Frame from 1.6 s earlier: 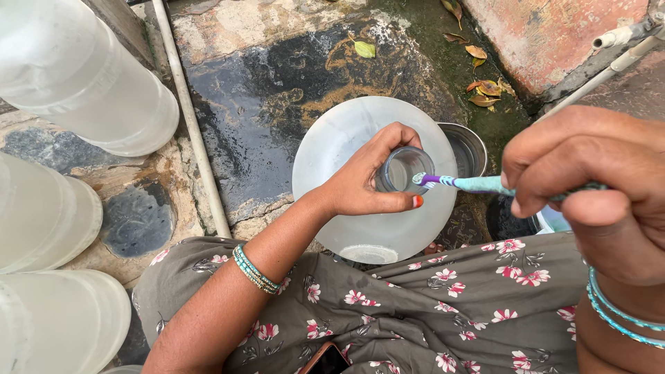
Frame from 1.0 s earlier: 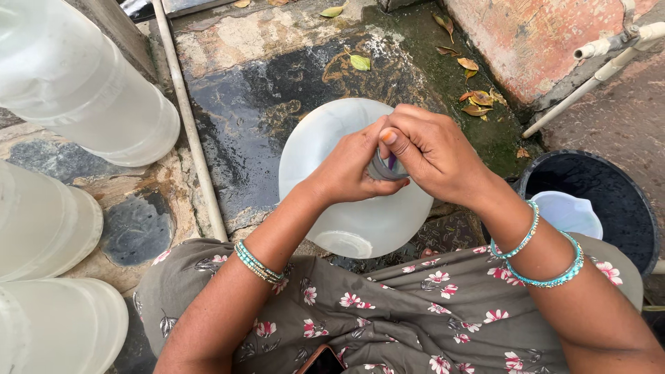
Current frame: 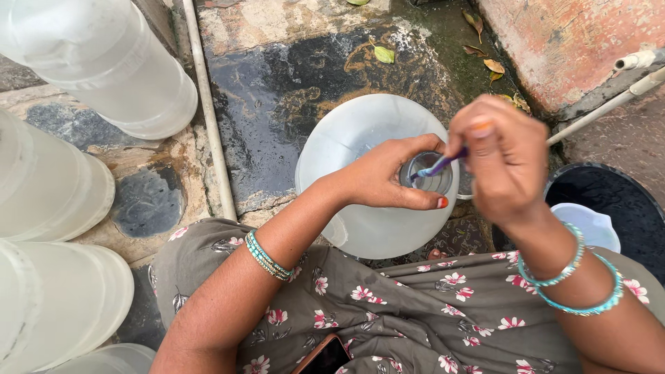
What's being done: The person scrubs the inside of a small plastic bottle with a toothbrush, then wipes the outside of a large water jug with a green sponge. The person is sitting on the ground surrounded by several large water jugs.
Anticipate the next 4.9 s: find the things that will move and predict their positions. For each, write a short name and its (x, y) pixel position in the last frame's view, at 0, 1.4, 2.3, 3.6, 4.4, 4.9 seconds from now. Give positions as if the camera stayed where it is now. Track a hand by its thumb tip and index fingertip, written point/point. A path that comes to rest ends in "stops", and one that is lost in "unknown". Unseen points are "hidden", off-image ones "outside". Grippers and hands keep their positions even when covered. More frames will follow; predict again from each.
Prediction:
large translucent water jug with blue label: (376, 179) (376, 177) (375, 182) (376, 174) (344, 149) (340, 142)
teal and purple toothbrush: (442, 164) (501, 176) hidden (494, 154) (437, 154) (441, 158)
left hand: (436, 205)/(445, 162) (429, 204)/(441, 167) (421, 215)/(429, 186) (413, 201)/(425, 170) (387, 123)/(378, 88) (376, 114)/(363, 78)
right hand: (480, 117)/(460, 148) (627, 152)/(548, 187) (412, 151)/(424, 171) (599, 131)/(562, 157) (417, 177)/(423, 175) (394, 209)/(405, 190)

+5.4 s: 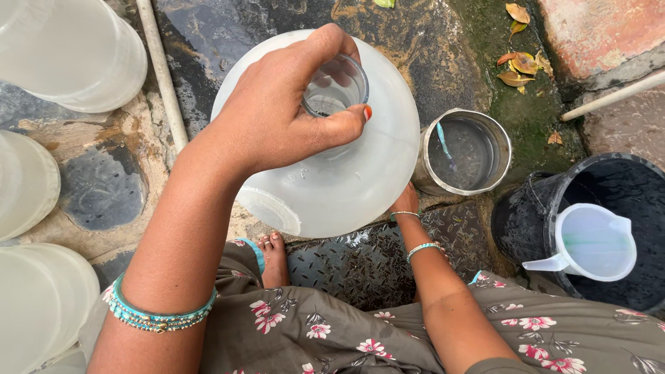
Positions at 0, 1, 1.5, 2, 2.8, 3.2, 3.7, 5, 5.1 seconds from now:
large translucent water jug with blue label: (320, 145) (322, 141) (324, 140) (324, 140) (314, 151) (288, 146) (258, 141) (254, 140) (247, 139)
green sponge: hidden hidden (443, 140) (456, 157) (451, 86) (318, 142) (304, 79) (352, 114) (354, 122)
left hand: (361, 119)/(348, 67) (370, 103)/(356, 54) (374, 96)/(366, 44) (373, 108)/(363, 58) (354, 102)/(328, 78) (307, 77)/(282, 57) (213, 65)/(191, 56) (206, 68)/(189, 59) (197, 73)/(181, 63)
right hand: (378, 181)/(385, 170) (383, 185)/(388, 177) (444, 144)/(445, 134) (435, 163)/(451, 143) (438, 61)/(477, 26) (309, 182)/(313, 140) (301, 66)/(304, 33) (371, 76)/(331, 71) (367, 93)/(360, 88)

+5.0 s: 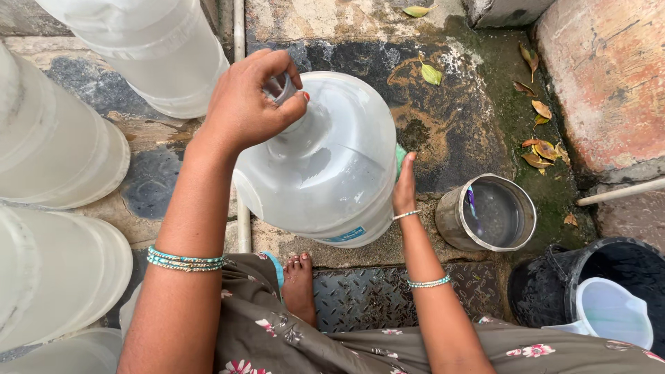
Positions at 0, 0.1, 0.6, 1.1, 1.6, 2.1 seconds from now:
large translucent water jug with blue label: (320, 161) (314, 159) (298, 160) (332, 169) (326, 153) (328, 161)
green sponge: (400, 158) (398, 166) (385, 168) (424, 190) (371, 147) (392, 148)
left hand: (300, 97)/(288, 88) (292, 99)/(280, 89) (227, 106)/(223, 98) (272, 87)/(265, 86) (260, 72)/(248, 68) (260, 86)/(251, 82)
right hand: (422, 131)/(384, 121) (415, 144)/(404, 140) (406, 153)/(387, 151) (466, 169)/(415, 173) (391, 140)/(372, 115) (425, 143)/(388, 117)

